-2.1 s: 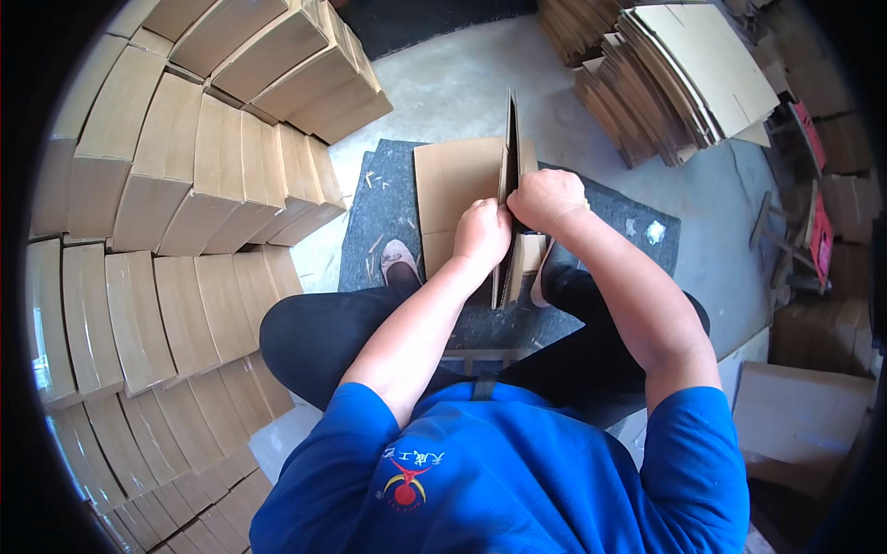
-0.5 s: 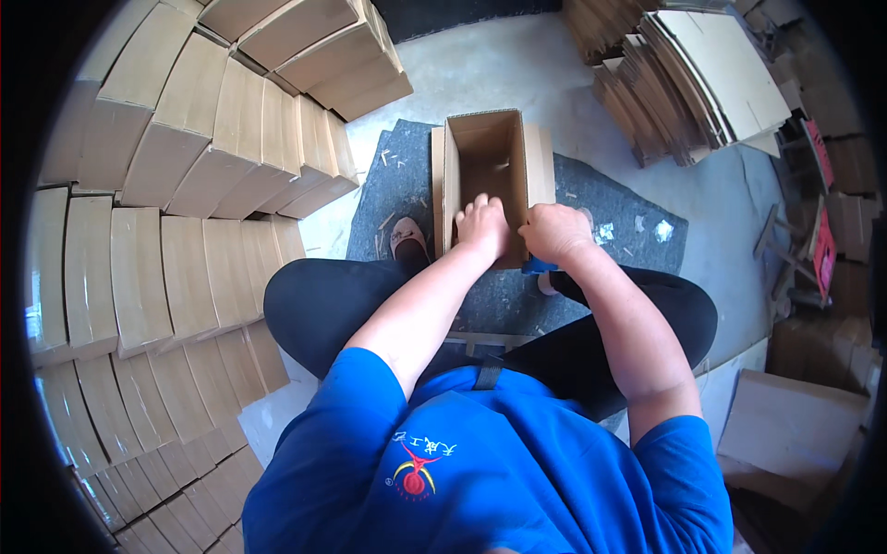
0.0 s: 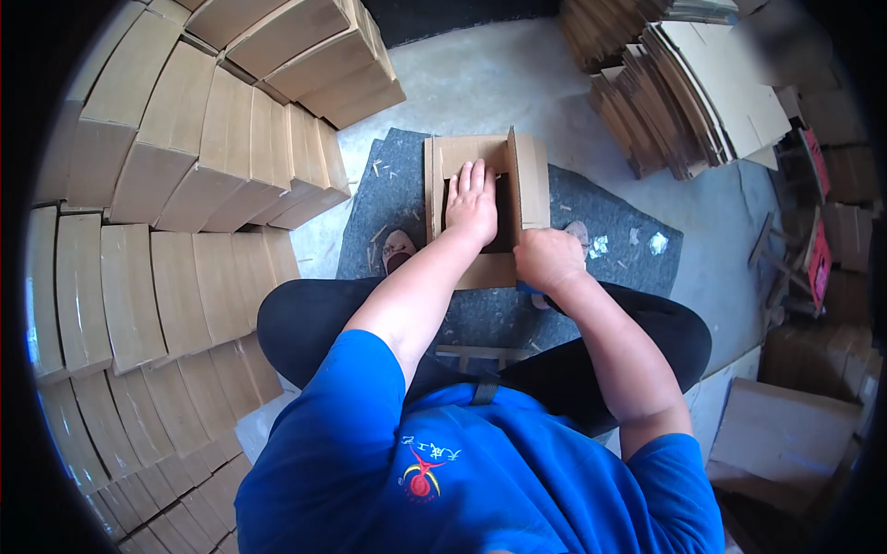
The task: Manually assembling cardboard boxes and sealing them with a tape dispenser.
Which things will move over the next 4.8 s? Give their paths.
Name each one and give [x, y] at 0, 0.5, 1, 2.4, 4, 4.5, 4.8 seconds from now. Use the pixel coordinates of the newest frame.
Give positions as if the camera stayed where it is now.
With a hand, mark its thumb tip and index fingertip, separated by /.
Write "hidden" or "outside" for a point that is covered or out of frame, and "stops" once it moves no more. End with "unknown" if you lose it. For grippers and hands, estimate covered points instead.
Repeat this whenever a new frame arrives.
blue and orange tape dispenser: [543, 291] [576, 269] [546, 278] [538, 198] stops
left hand: [483, 200]/[486, 165] [457, 225]/[439, 195] [495, 207]/[475, 176] [480, 246]/[481, 185] [471, 244]/[484, 181] [463, 232]/[478, 180] [461, 235]/[478, 187]
right hand: [526, 255]/[529, 255] [524, 253]/[526, 254] [503, 262]/[509, 245] [502, 178]/[506, 139] [514, 191]/[512, 150] stops

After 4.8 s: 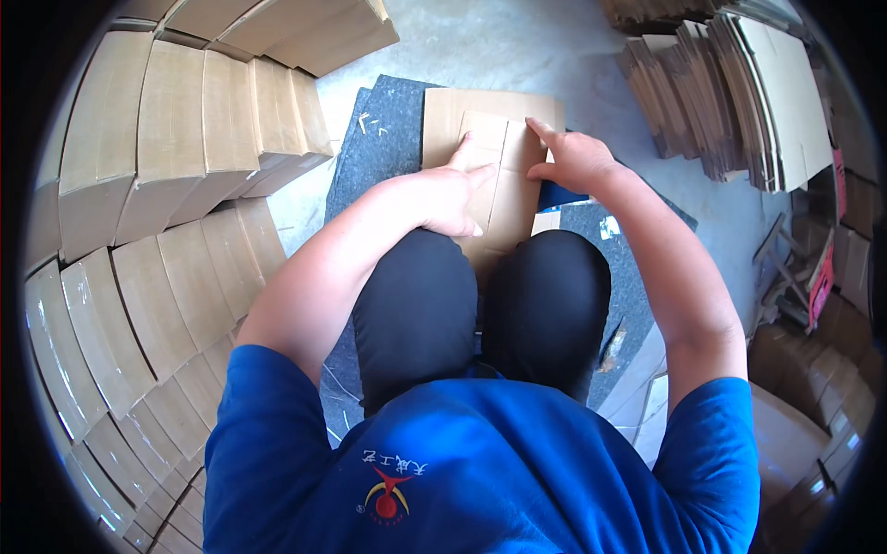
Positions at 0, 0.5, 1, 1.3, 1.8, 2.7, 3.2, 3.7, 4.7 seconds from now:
blue and orange tape dispenser: [561, 194] [563, 193] [565, 194] [620, 160] [570, 167] [580, 162] [575, 162] [577, 165] [570, 166]
left hand: [468, 231]/[489, 168] [462, 235]/[488, 171] [480, 224]/[492, 169] [482, 148]/[479, 126] [492, 104]/[528, 128] [463, 126]/[466, 126] [448, 127]/[437, 109] [540, 132]/[528, 131] [539, 132]/[513, 131]
right hand: [535, 175]/[534, 120] [536, 173]/[533, 117] [543, 175]/[538, 119] [627, 158]/[636, 137] [601, 166]/[603, 155] [594, 154]/[610, 154] [592, 159]/[604, 158] [595, 160]/[610, 158] [574, 159]/[594, 159]

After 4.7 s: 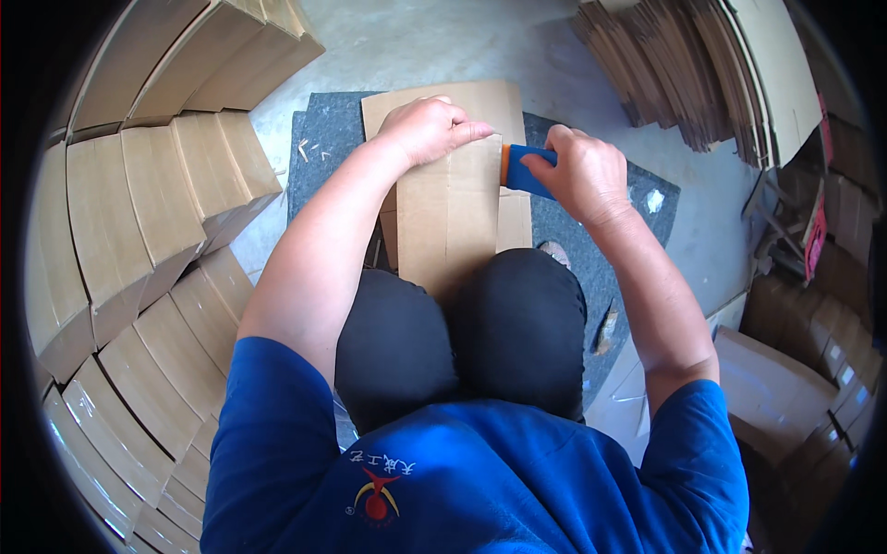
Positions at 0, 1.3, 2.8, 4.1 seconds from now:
brown cardboard box: [449, 205] [441, 336] [455, 202] [447, 232]
blue and orange tape dispenser: [531, 169] [681, 235] [528, 279] [579, 296]
left hand: [490, 133]/[462, 134] [545, 160]/[566, 179] [400, 233]/[408, 229] [488, 304]/[455, 244]
right hand: [535, 160]/[558, 156] [736, 253]/[731, 235] [545, 275]/[559, 261] [591, 297]/[606, 278]

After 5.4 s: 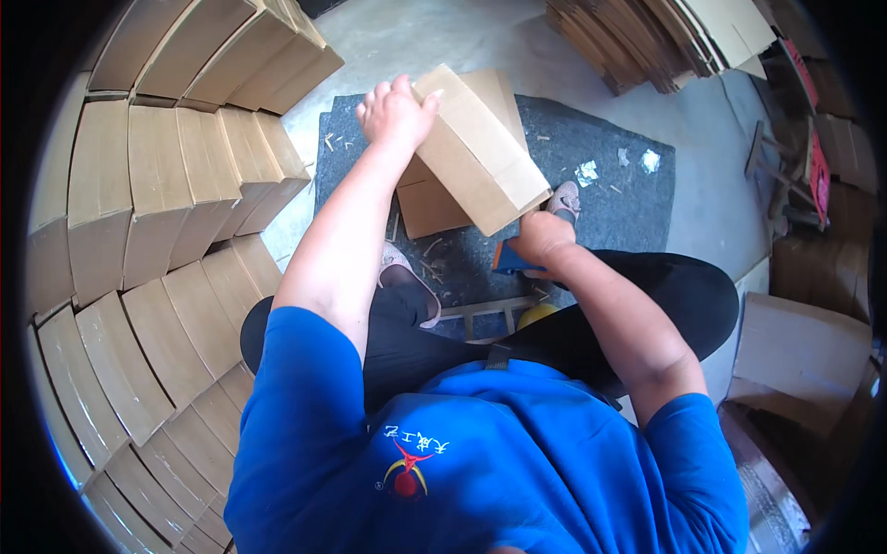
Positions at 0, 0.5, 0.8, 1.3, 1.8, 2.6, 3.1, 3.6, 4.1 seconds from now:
brown cardboard box: [474, 150] [467, 159] [465, 156] [489, 161] [460, 173] [460, 173] [460, 173] [456, 173] [470, 172]
blue and orange tape dispenser: [516, 258] [560, 194] [560, 182] [594, 144] [494, 166] [515, 164] [479, 154] [471, 154] [457, 159]
left hand: [439, 95]/[402, 80] [404, 133]/[391, 120] [397, 136]/[383, 126] [393, 162]/[400, 162] [401, 136]/[457, 140] [394, 172]/[407, 171] [390, 161]/[394, 165] [388, 166]/[391, 167] [401, 173]/[398, 176]
right hand: [515, 240]/[525, 236] [561, 173]/[563, 147] [559, 155]/[555, 137] [604, 126]/[609, 113] [521, 159]/[526, 136] [529, 156]/[536, 142] [488, 141]/[498, 126] [479, 142]/[488, 125] [463, 149]/[477, 129]

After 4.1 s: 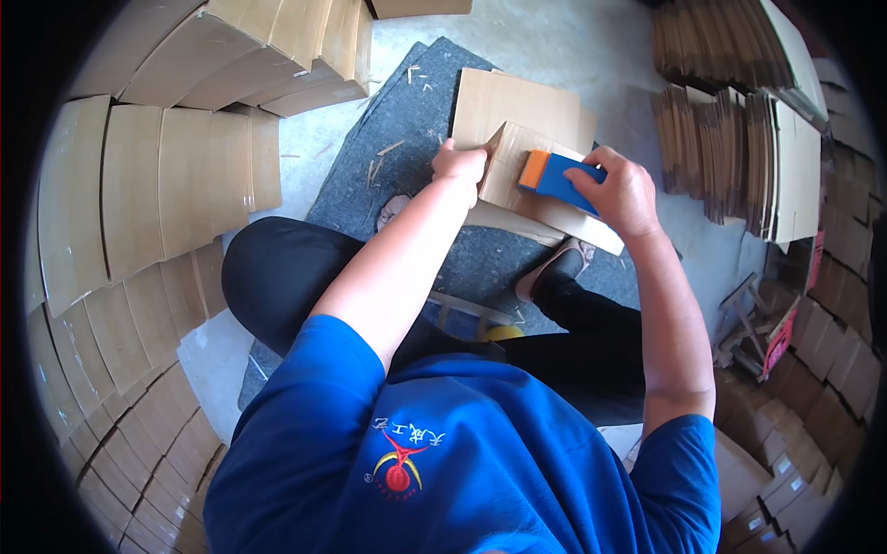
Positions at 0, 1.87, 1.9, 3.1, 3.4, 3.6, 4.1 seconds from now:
brown cardboard box: [546, 190] [576, 196] [577, 196] [568, 196] [613, 203] [607, 203] [570, 192]
blue and orange tape dispenser: [560, 179] [654, 234] [653, 232] [625, 226] [620, 242] [608, 244] [617, 249]
left hand: [476, 147]/[468, 146] [582, 235]/[582, 172] [583, 235]/[584, 172] [613, 246]/[625, 193] [612, 219]/[633, 196] [607, 224]/[614, 216] [568, 225]/[576, 182]
right hand: [574, 176]/[591, 167] [665, 235]/[672, 227] [664, 234]/[671, 226] [630, 230]/[641, 227] [599, 233]/[611, 201] [588, 239]/[588, 228] [619, 213]/[624, 220]

